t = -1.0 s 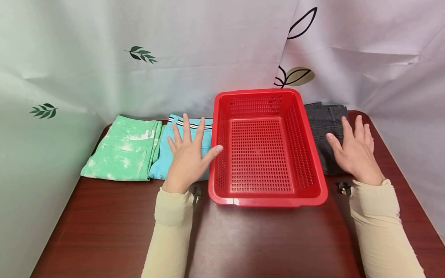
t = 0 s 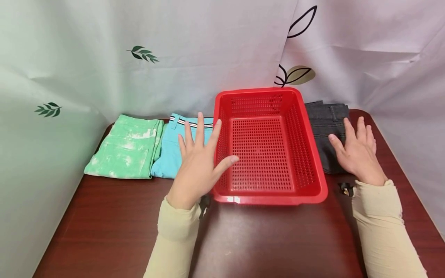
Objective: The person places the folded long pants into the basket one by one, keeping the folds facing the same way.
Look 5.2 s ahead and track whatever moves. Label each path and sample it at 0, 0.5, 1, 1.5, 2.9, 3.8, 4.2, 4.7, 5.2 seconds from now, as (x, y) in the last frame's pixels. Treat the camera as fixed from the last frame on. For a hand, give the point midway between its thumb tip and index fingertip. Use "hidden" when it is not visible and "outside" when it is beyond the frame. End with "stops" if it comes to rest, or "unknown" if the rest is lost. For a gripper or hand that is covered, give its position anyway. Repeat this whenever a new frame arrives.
left hand: (226, 138) (248, 145) (272, 156) (293, 166) (353, 214) (357, 222) (358, 227) (350, 197) (345, 193)

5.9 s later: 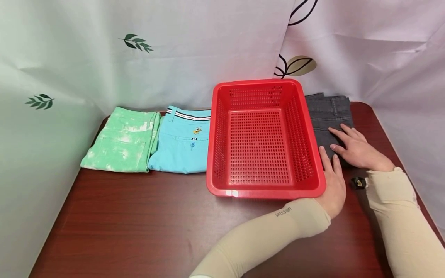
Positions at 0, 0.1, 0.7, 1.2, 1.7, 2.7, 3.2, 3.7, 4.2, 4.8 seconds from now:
folded dark gray pants: (330, 129) (330, 129) (330, 129) (331, 130) (332, 131) (338, 136) (341, 138) stops

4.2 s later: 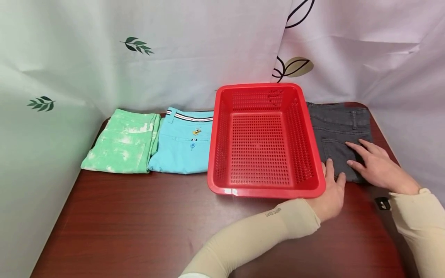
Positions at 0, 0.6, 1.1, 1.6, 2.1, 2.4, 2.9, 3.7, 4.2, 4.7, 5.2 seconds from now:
folded dark gray pants: (342, 142) (342, 143) (345, 145) (346, 147) (347, 147) (348, 148) (349, 148) (348, 149) (351, 154) (353, 158) (353, 158)
left hand: (343, 189) (339, 187) (340, 188) (340, 192) (339, 192) (339, 194) (347, 201) (339, 186) (340, 193) stops
right hand: (349, 152) (340, 153) (343, 157) (345, 160) (346, 160) (348, 162) (349, 159) (347, 160) (350, 165) (356, 159) (355, 161)

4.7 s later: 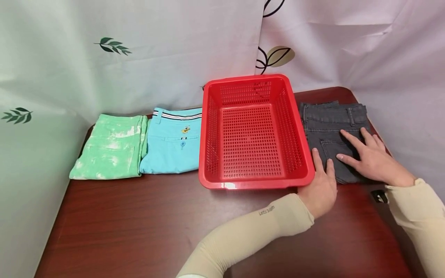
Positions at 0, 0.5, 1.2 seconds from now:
right hand: (342, 143) (341, 145) (347, 152)

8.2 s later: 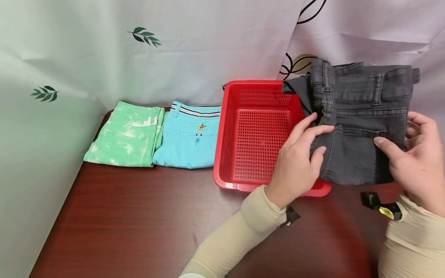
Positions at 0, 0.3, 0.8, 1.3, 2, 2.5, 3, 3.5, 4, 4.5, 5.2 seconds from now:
folded dark gray pants: (362, 124) (349, 118) (326, 113) (307, 111) (297, 111) (288, 109) (279, 112) (275, 118) (273, 122) (272, 128) (272, 133)
left hand: (329, 136) (307, 124) (284, 117) (266, 113) (262, 112) (257, 109) (251, 108) (244, 109) (244, 114) (246, 125) (247, 134)
right hand: (393, 125) (383, 121) (361, 115) (340, 112) (323, 106) (312, 101) (302, 101) (296, 106) (292, 114) (289, 121) (286, 121)

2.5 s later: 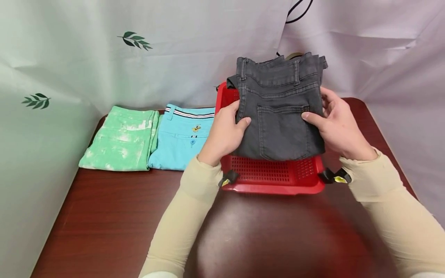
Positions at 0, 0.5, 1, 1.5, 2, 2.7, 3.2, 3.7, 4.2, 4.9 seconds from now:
folded dark gray pants: (280, 108) (271, 111) (268, 117) (266, 121) (265, 127) (265, 132) stops
left hand: (249, 109) (243, 108) (237, 110) (237, 114) (240, 125) (241, 134) (242, 129) (233, 120) (216, 119) (187, 125)
right hand: (303, 100) (294, 100) (289, 105) (285, 113) (282, 120) (279, 120) (278, 115) (282, 115) (277, 118) (259, 130)

